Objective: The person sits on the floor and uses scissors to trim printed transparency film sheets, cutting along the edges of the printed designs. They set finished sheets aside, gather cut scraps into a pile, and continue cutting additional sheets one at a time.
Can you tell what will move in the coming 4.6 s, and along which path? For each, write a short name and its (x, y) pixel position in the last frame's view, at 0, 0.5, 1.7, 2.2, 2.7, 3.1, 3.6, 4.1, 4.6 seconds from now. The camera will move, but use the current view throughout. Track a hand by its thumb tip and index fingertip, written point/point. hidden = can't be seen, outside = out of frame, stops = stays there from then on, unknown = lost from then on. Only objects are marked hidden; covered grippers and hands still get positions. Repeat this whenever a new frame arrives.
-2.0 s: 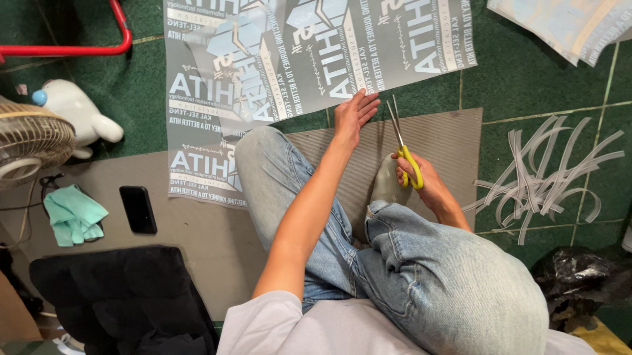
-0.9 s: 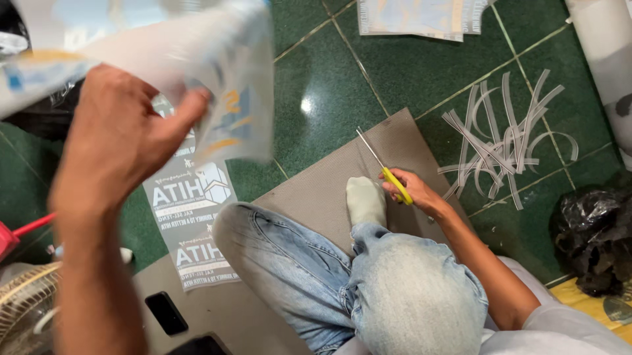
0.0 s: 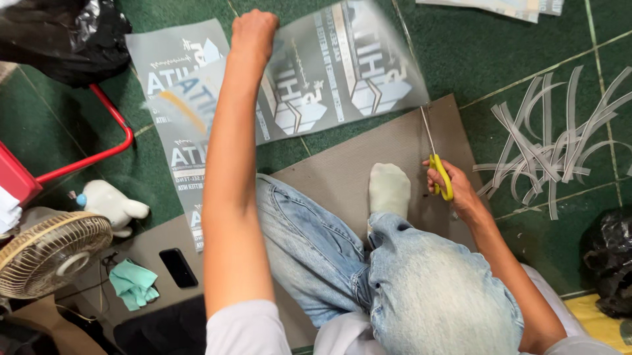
yellow-handled scissors: (436, 161) (423, 163) (380, 150) (380, 149) (381, 143) (379, 132) (376, 118) (371, 105) (367, 100)
printed transparency film sheet: (296, 79) (293, 76) (319, 83) (323, 86) (324, 88) stops
left hand: (266, 26)/(272, 25) (308, 117)/(320, 129) (359, 112)/(357, 110) (362, 115)/(361, 114) (363, 116)/(363, 116) (365, 120)/(365, 125) (366, 122)/(367, 127) (363, 120)/(365, 125) (362, 120)/(363, 125)
right hand: (429, 170)/(423, 165) (417, 175)/(411, 170) (372, 162)/(372, 158) (372, 161)/(372, 159) (373, 158)/(372, 154) (370, 147)/(369, 145) (370, 132)/(369, 135) (370, 122)/(364, 116) (364, 113)/(362, 113)

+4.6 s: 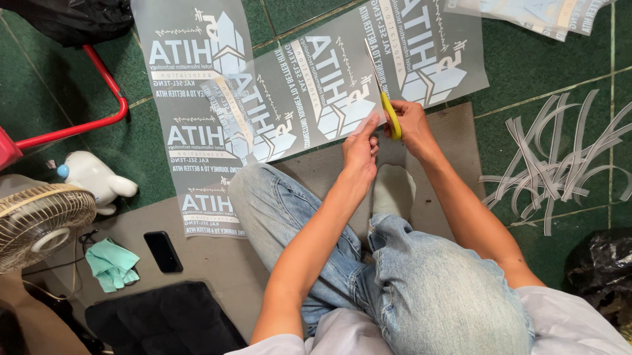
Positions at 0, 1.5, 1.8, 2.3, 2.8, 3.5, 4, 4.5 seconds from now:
yellow-handled scissors: (384, 98) (393, 53) (396, 50) (440, 96) (390, 164) (382, 150) stops
printed transparency film sheet: (341, 83) (302, 93) (309, 88) (344, 67) (349, 68) (350, 72) stops
left hand: (376, 118)/(375, 122) (378, 119)/(378, 122) (357, 114)/(367, 118) (345, 104)/(346, 104) (353, 114)/(353, 111) (357, 118)/(361, 117) stops
right hand: (380, 110)/(376, 111) (381, 58)/(379, 60) (384, 69)/(388, 45) (431, 108)/(430, 103) (385, 178)/(382, 173) (375, 163)/(374, 158) stops

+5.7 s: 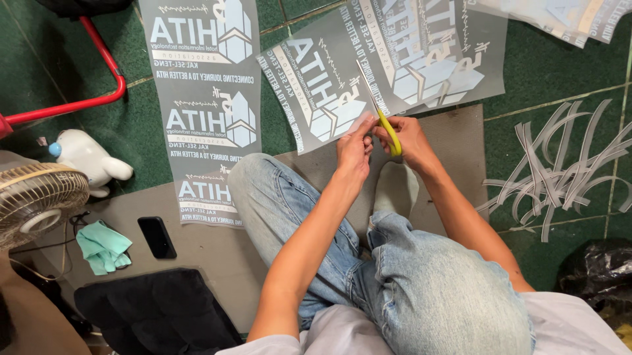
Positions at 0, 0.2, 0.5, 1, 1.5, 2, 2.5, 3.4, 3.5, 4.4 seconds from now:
yellow-handled scissors: (382, 116) (380, 111) (377, 107) (369, 94) (366, 84) (374, 67) (468, 116) hidden hidden (445, 186)
printed transparency film sheet: (351, 71) (349, 72) (344, 77) (321, 91) (321, 97) (332, 90) (324, 65) (294, 42) (292, 34) (384, 30)
cut printed film piece: (469, 64) (469, 64) (469, 64) (469, 64) (469, 64) (469, 64) (469, 64) (469, 64) (469, 64) (457, 12)
cut printed film piece: hidden hidden hidden hidden hidden (397, 28) (397, 28) (397, 28) (397, 28) (377, 36)
left hand: (369, 120)/(375, 123) (369, 120)/(374, 124) (367, 122)/(373, 123) (368, 126)/(373, 125) (372, 129)/(376, 127) (386, 124)/(391, 124) (378, 88)/(385, 91) (325, 75)/(324, 70) (323, 66)/(321, 53) (354, 41)/(321, 23)
right hand: (374, 129)/(371, 129) (375, 123)/(373, 128) (375, 118)/(371, 120) (369, 108)/(367, 111) (364, 97)/(363, 103) (369, 79)/(366, 80) (454, 130)/(476, 115) (435, 189)/(444, 179) (436, 179)/(444, 170) outside

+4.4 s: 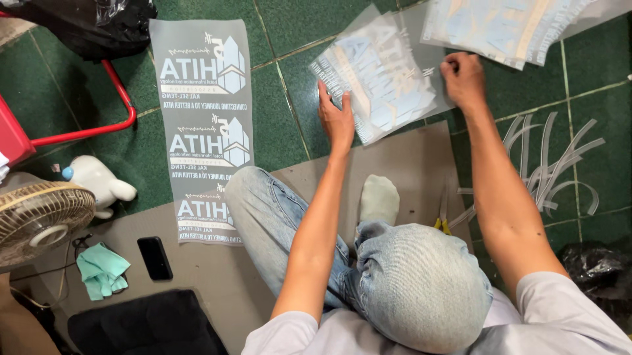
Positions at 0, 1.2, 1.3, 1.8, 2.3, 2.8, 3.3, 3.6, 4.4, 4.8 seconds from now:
yellow-handled scissors: (441, 217) hidden hidden (444, 217) (442, 224) (445, 224) (427, 202) (396, 182) (371, 159) (370, 151)
printed transparency film sheet: (205, 133) (195, 139) (196, 137) (206, 125) (321, 62) (316, 82) (316, 86) (317, 90) (321, 100) (322, 102)
left hand: (348, 89)/(317, 75) (255, 106)/(224, 90) (264, 100)/(229, 80) (257, 81)/(244, 61) (347, 93)/(368, 64) (362, 116)/(360, 86) (350, 122)/(359, 125) (351, 107)/(353, 108) (358, 124)/(357, 125) (359, 129)/(359, 130)

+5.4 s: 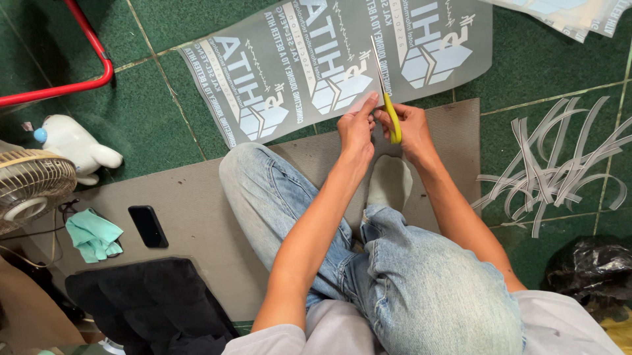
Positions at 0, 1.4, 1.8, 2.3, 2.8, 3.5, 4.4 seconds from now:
yellow-handled scissors: (388, 102) (381, 34) (382, 34) (453, 67) (384, 148) (381, 135) (377, 103)
printed transparency film sheet: (334, 61) (310, 68) (297, 69) (337, 50) (338, 57) (340, 60) (326, 71)
left hand: (374, 97)/(373, 104) (380, 98)/(379, 101) (375, 96)/(380, 97) (341, 93)/(346, 91) (353, 100)/(355, 99) (360, 104)/(361, 102) (368, 114)/(371, 115)
right hand: (378, 113)/(377, 115) (360, 35)/(358, 36) (366, 52)/(375, 25) (438, 81)/(447, 71) (378, 160)/(374, 157) (373, 149)/(372, 145) (373, 117)/(371, 120)

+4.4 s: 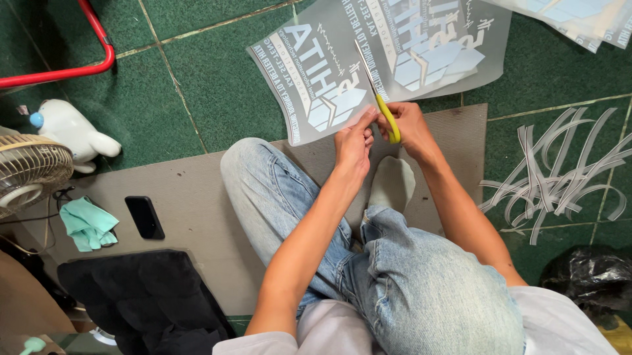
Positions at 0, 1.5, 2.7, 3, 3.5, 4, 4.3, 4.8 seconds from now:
yellow-handled scissors: (381, 102) (360, 72) (415, 136) (391, 151) (392, 150) (389, 136) (393, 135) (392, 132)
printed transparency film sheet: (331, 67) (320, 96) (267, 66) (268, 66) (273, 66) (306, 68) (308, 72) (311, 73)
left hand: (371, 112)/(375, 114) (374, 132)/(375, 130) (210, 72)/(206, 62) (248, 46)/(242, 38) (319, 87)/(328, 89) (363, 93)/(364, 92) (369, 95)/(371, 94) (371, 99)/(373, 98)
right hand: (376, 116)/(374, 119) (352, 83)/(352, 86) (398, 151)/(403, 135) (383, 166)/(381, 156) (384, 164)/(380, 157) (380, 151)/(374, 142) (382, 149)/(380, 138) (383, 148)/(382, 136)

